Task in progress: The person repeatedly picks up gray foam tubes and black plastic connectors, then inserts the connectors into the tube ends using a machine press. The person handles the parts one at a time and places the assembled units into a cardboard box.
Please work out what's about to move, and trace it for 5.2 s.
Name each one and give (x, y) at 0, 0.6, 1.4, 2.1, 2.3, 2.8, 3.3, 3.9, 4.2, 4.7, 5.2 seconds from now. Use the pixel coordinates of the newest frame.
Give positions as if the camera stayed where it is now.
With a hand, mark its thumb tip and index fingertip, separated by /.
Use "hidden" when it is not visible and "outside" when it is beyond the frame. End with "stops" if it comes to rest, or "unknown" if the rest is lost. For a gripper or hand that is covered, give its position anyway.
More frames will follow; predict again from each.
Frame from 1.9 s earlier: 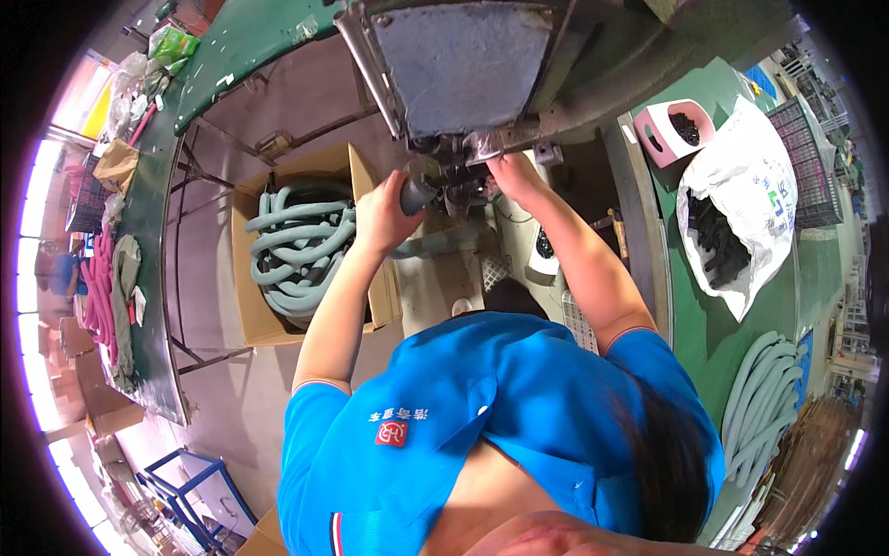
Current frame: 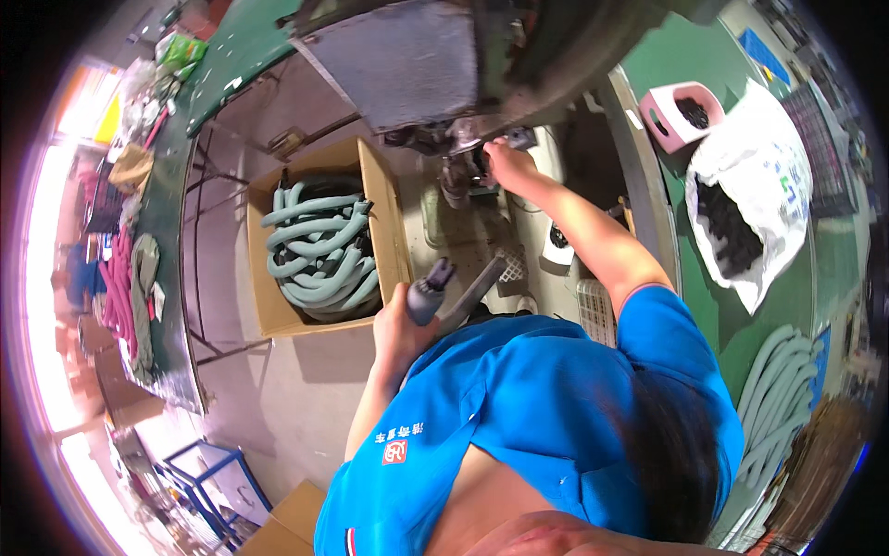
gray curved foam tube: (433, 309) (412, 317) (414, 325) (402, 324) (403, 325) (413, 330) (529, 310) (593, 291) (619, 313) (551, 337) (568, 331)
black plastic connector: (440, 274) (418, 280) (418, 287) (404, 289) (406, 288) (410, 281) (494, 270) (619, 254) (678, 248) (632, 230) (623, 240)
left hand: (437, 311)/(420, 290) (416, 320)/(396, 296) (416, 330)/(397, 307) (402, 330)/(383, 308) (406, 328)/(387, 306) (407, 320)/(387, 299) (379, 270)/(375, 255) (647, 306)/(636, 216) (620, 355)/(629, 275) (565, 304)/(551, 244) (570, 355)/(574, 306)
right hand: (487, 154)/(492, 156) (483, 129)/(488, 127) (492, 172)/(488, 169) (488, 134)/(492, 126) (474, 138)/(472, 142) (488, 142)/(492, 146) (559, 312)/(542, 285) (540, 360)/(534, 324) (548, 352)/(543, 321) (712, 243)/(717, 240) (706, 245)/(707, 231)

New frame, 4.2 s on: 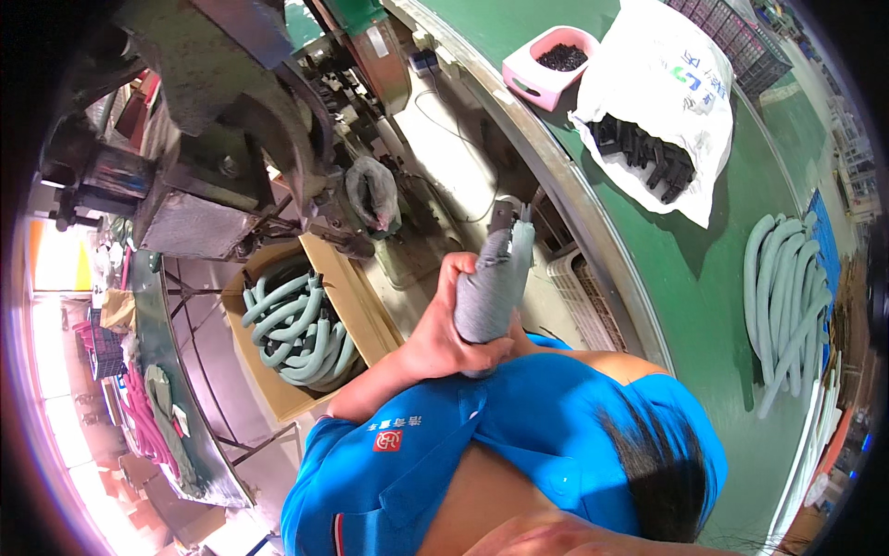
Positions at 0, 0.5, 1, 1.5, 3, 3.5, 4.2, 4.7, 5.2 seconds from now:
gray curved foam tube: (485, 306) (437, 353) (452, 340) (458, 366) (389, 377) (436, 386) (333, 313) (316, 274) (321, 255)
black plastic connector: (526, 213) (499, 214) (477, 232) (455, 258) (431, 280) (468, 288) (308, 253) hidden hidden
black plastic connector: hidden hidden (615, 170) (508, 279) (400, 315) (474, 341) (359, 246) (366, 224) (367, 208)
left hand: (509, 345)/(479, 267) (447, 314)/(415, 267) (468, 359)/(448, 314) (467, 388)/(449, 347) (382, 390)/(376, 366) (429, 390)/(424, 372) (325, 325)/(313, 316) (311, 287)/(300, 278) (319, 278)/(307, 257)
right hand: (467, 360)/(456, 333) (637, 174)/(641, 168) (616, 182)/(612, 168) (498, 288)/(486, 273) (402, 321)/(432, 314) (476, 336)/(485, 334) (346, 217)/(361, 222) (366, 197)/(361, 186) (362, 183)/(379, 198)

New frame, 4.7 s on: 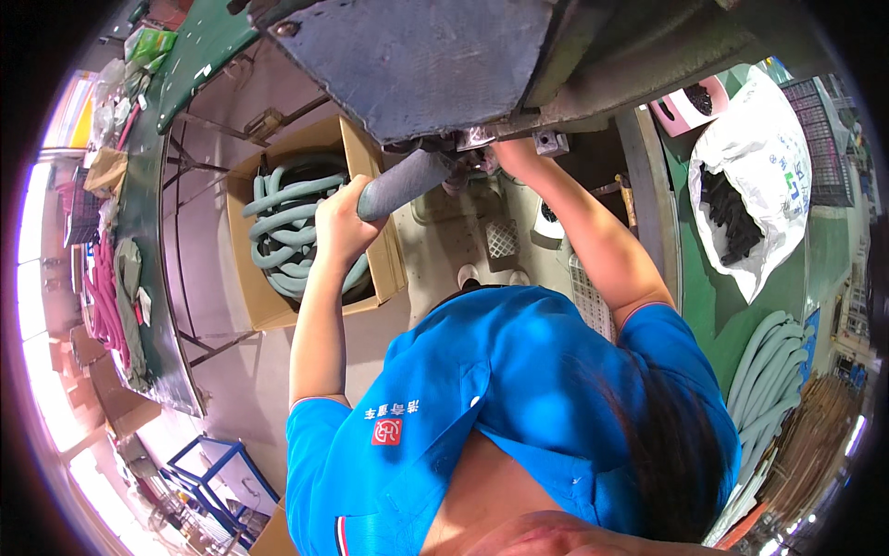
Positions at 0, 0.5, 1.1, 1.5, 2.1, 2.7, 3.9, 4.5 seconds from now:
gray curved foam tube: (389, 190) (396, 164) (396, 163) (369, 196) (273, 262) stops
black plastic connector: (469, 156) (473, 133) (477, 133) (466, 157) (316, 192) stops
left hand: (385, 205)/(376, 190) (388, 195)/(381, 166) (384, 189)/(377, 155) (341, 234)/(341, 203) (319, 273)/(299, 235) (361, 290)/(356, 262) (359, 302)/(353, 282) (413, 297)/(416, 277)
right hand: (482, 128)/(479, 113) (488, 112)/(492, 134) (491, 115)/(497, 141) (487, 124)/(487, 136) (480, 116)/(492, 104) (485, 152)/(484, 150) (460, 144)/(460, 152) (637, 204)/(641, 208)

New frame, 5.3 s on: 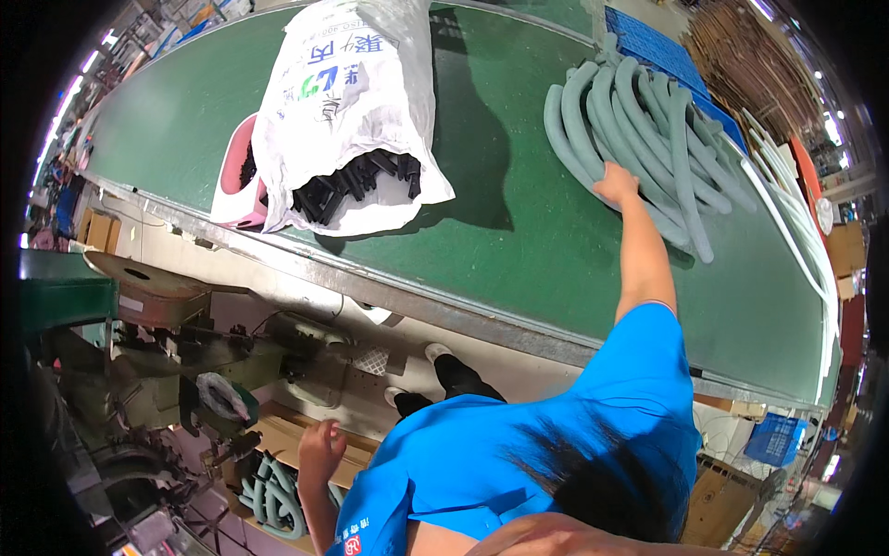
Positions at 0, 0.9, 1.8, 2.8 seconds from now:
gray curved foam tube: (597, 174) (284, 511) (298, 488) (313, 520)
black plastic connector: hidden hidden (276, 448) (279, 509)
left hand: (342, 440)/(337, 426) (315, 537)/(275, 514) (313, 500)/(286, 484) (321, 530)/(308, 516)
right hand: (599, 181)/(608, 165) (356, 198)/(350, 179) (274, 452)/(268, 443) (271, 509)/(280, 508)

